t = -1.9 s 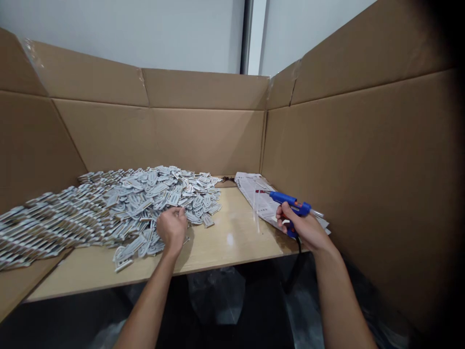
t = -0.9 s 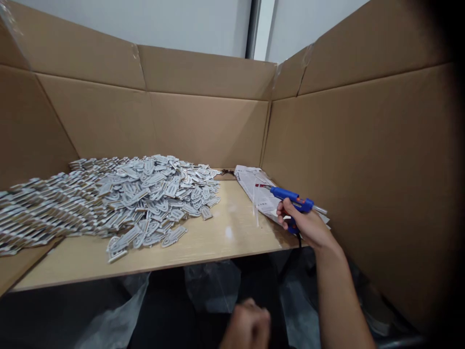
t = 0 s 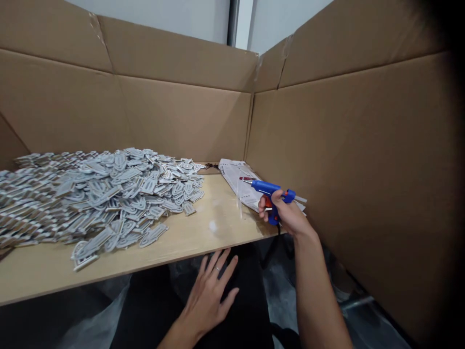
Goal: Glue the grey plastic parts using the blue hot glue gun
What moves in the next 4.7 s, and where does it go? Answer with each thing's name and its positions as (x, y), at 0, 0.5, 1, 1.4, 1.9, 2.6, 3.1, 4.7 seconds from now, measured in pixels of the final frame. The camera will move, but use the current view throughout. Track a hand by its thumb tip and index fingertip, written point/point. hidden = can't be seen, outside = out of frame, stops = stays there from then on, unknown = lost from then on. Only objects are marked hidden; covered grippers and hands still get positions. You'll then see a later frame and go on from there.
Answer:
blue hot glue gun: (272, 190) (271, 198) (243, 235) (250, 221) (259, 203) (227, 218) (223, 223) (216, 229)
left hand: (230, 287)/(238, 258) (262, 317)/(269, 293) outside/(266, 330) (264, 319)/(268, 310) (211, 327)/(231, 302) (130, 275)/(173, 264) (160, 248)/(185, 248) (75, 216)/(130, 196)
right hand: (274, 189)/(262, 208) (258, 207)/(255, 218) (241, 286)/(242, 256) (236, 248)/(237, 235) (240, 220)/(249, 218) (218, 240)/(220, 230) (218, 240)/(217, 234) (216, 252)/(211, 240)

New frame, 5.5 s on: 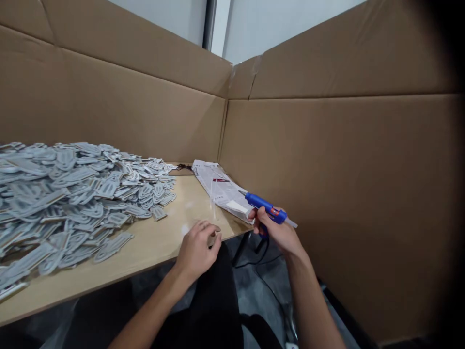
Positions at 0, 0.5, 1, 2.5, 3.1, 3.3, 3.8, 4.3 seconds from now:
blue hot glue gun: (265, 207) (268, 227) (266, 230) stops
left hand: (219, 235)/(223, 237) (241, 221)/(248, 220) (244, 219)/(247, 226) (246, 215)/(248, 222) (248, 215)/(250, 219) (249, 215)/(251, 219) (248, 215)/(250, 218) (244, 220)/(251, 221)
right hand: (257, 208)/(250, 220) (271, 219)/(263, 232) (267, 221)/(259, 237) (265, 218)/(257, 234) (253, 230)/(258, 245) (258, 225)/(257, 243) (261, 223)/(258, 242) (256, 225)/(255, 243)

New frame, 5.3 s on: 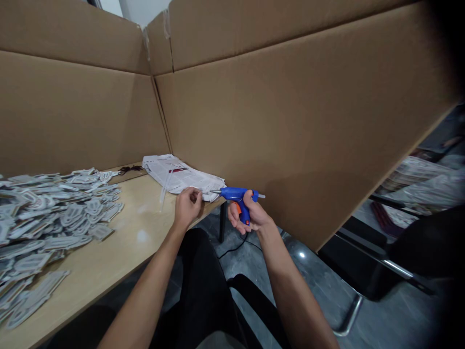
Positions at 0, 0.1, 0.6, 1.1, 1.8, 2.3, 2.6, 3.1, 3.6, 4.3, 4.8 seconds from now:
blue hot glue gun: (239, 195) (240, 195) (240, 196) (223, 207) (220, 209) (220, 208) (219, 209) (219, 210) (220, 210) (218, 210) (217, 207)
right hand: (248, 188)/(236, 218) (249, 188)/(236, 219) (248, 193)/(233, 219) (219, 215)/(223, 210) (218, 216)/(224, 210) (220, 215)/(225, 210) (221, 212)/(225, 210) (214, 217)/(221, 214) (214, 218)/(221, 216) (216, 218)/(221, 212) (215, 214)/(222, 209)

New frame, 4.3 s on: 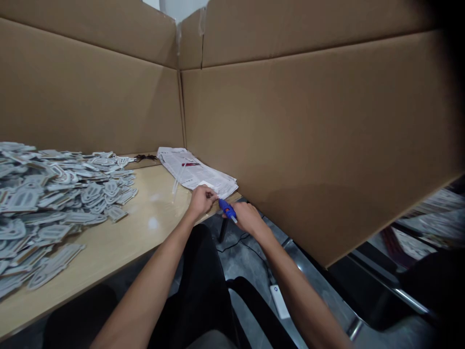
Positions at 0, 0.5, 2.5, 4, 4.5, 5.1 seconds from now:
blue hot glue gun: (227, 208) (227, 205) hidden (254, 203) (251, 196) (236, 215)

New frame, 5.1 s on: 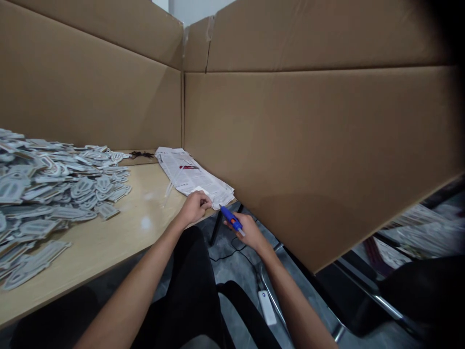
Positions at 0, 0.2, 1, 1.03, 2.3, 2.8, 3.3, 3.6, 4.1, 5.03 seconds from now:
right hand: (227, 224)/(230, 226) (229, 228)/(226, 227) (231, 233)/(224, 228) (230, 232)/(224, 228) (220, 228)/(225, 232) (220, 227)/(225, 232) (221, 228)/(226, 232) (232, 230)/(229, 229) (235, 219)/(234, 219) (236, 217)/(233, 218)

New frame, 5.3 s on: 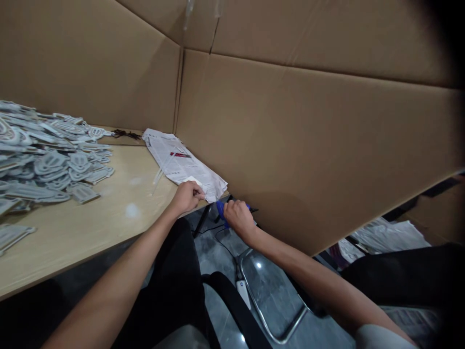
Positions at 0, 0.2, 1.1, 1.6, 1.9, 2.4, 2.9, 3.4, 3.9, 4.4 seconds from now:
blue hot glue gun: (222, 209) (216, 207) (219, 207) (215, 217) (221, 213) (223, 212) (224, 210) (222, 210) (224, 208) (222, 213)
right hand: (229, 209)/(227, 211) (227, 209)/(226, 210) (223, 211)/(217, 212) (214, 226)/(214, 225) (217, 215)/(209, 224) (226, 209)/(215, 218) (229, 204)/(223, 214) (228, 202)/(223, 212) (230, 205)/(223, 211) (217, 211)/(211, 222)

